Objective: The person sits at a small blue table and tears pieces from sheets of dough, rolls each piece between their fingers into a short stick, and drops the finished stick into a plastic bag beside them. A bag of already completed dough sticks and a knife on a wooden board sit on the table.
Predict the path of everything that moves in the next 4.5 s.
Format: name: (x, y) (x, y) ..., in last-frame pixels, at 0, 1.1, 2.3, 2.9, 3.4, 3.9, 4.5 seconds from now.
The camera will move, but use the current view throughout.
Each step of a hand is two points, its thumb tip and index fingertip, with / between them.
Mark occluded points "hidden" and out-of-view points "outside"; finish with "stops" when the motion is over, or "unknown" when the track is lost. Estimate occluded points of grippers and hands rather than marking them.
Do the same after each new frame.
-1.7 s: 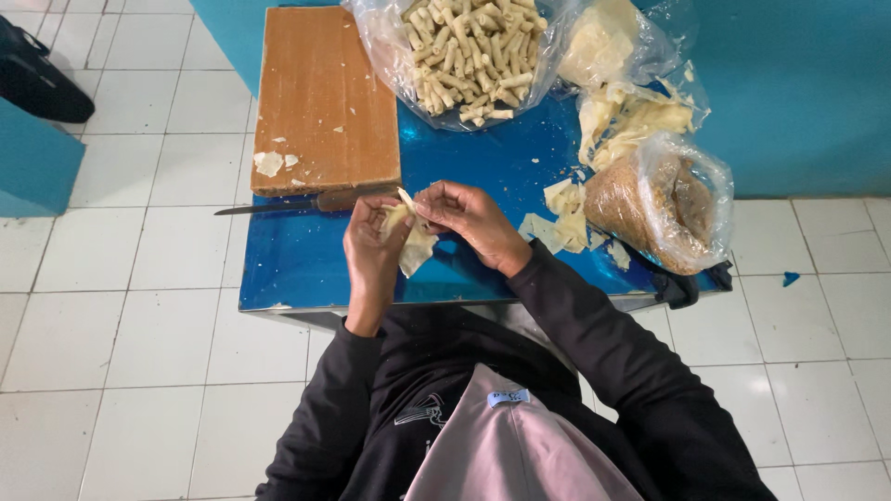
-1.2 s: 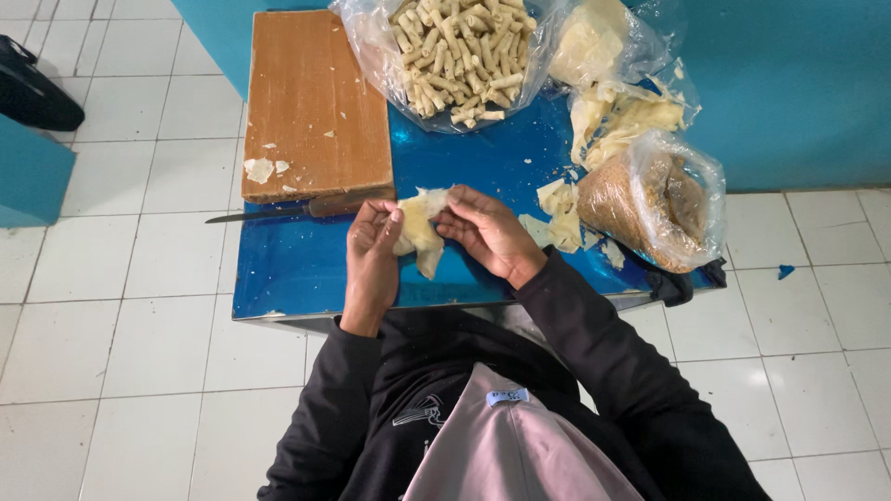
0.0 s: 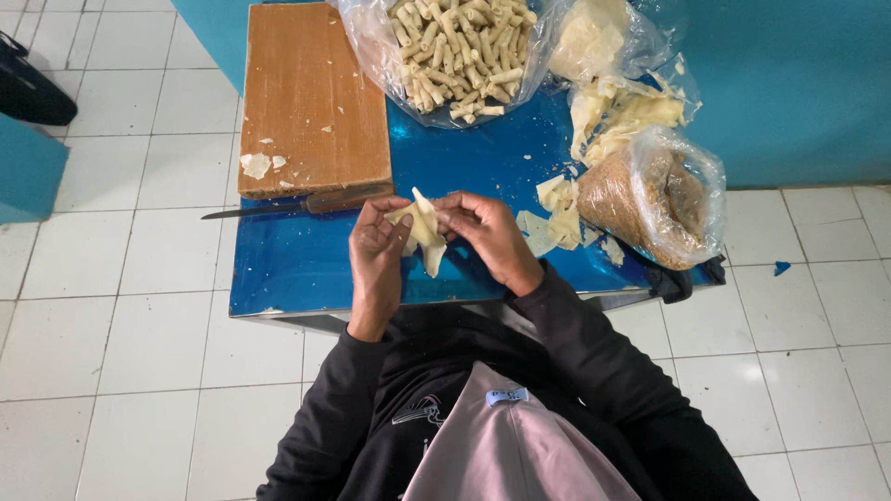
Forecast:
large ragged dough sheet: (425, 231) (366, 232) stops
small flat dough wrapper: hidden (446, 213) (457, 207) (448, 209) (449, 215) (452, 216) (422, 225)
left hand: (413, 217)/(406, 203) (442, 215)/(437, 212) (452, 222)/(447, 214) (432, 215)/(430, 213) (436, 217)/(427, 219) (440, 225)/(421, 210) (402, 216)/(392, 208)
right hand: (442, 212)/(432, 208) (459, 217)/(455, 218) (463, 214)/(459, 214) (471, 212)/(460, 214) (476, 211)/(462, 214) (469, 203)/(473, 204) (520, 196)/(514, 193)

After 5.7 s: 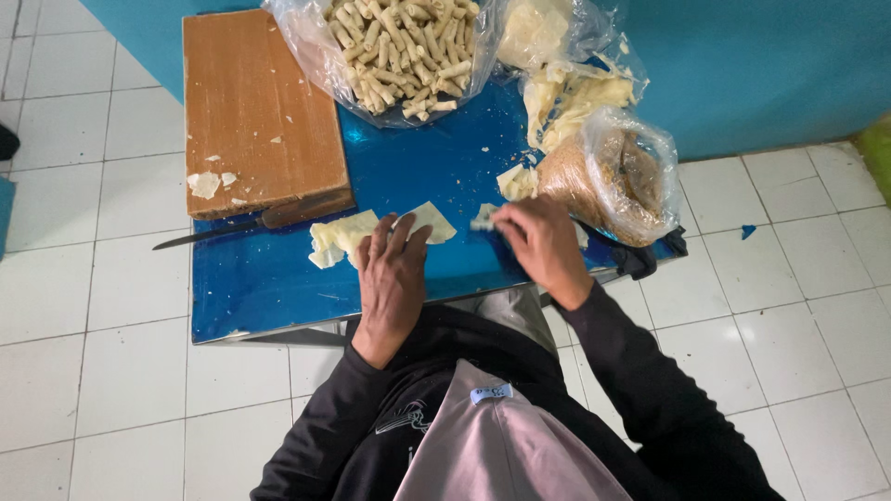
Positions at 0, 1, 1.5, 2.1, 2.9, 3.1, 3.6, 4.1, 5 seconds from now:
thin torn dough scrap: (487, 217) (522, 223) (522, 223) (522, 223) (522, 223) (522, 223) (522, 223) (522, 223) hidden
pinch of brown filling: hidden hidden hidden hidden hidden hidden (637, 177) (430, 211) (427, 226)
left hand: (421, 250)/(428, 227) (413, 237)/(403, 214) (407, 239)/(395, 207) (407, 239)/(391, 202) (406, 238)/(392, 203) (404, 234)/(391, 201) (403, 232)/(392, 198) (411, 229)/(391, 188) (425, 245)/(422, 214)
right hand: (493, 224)/(495, 223) (585, 101)/(589, 105) (565, 114)/(537, 124) (457, 210)/(432, 196) (651, 183)/(625, 175) (648, 194)/(642, 194) (668, 156)/(639, 176) (457, 194)/(432, 204) (491, 238)/(465, 235)

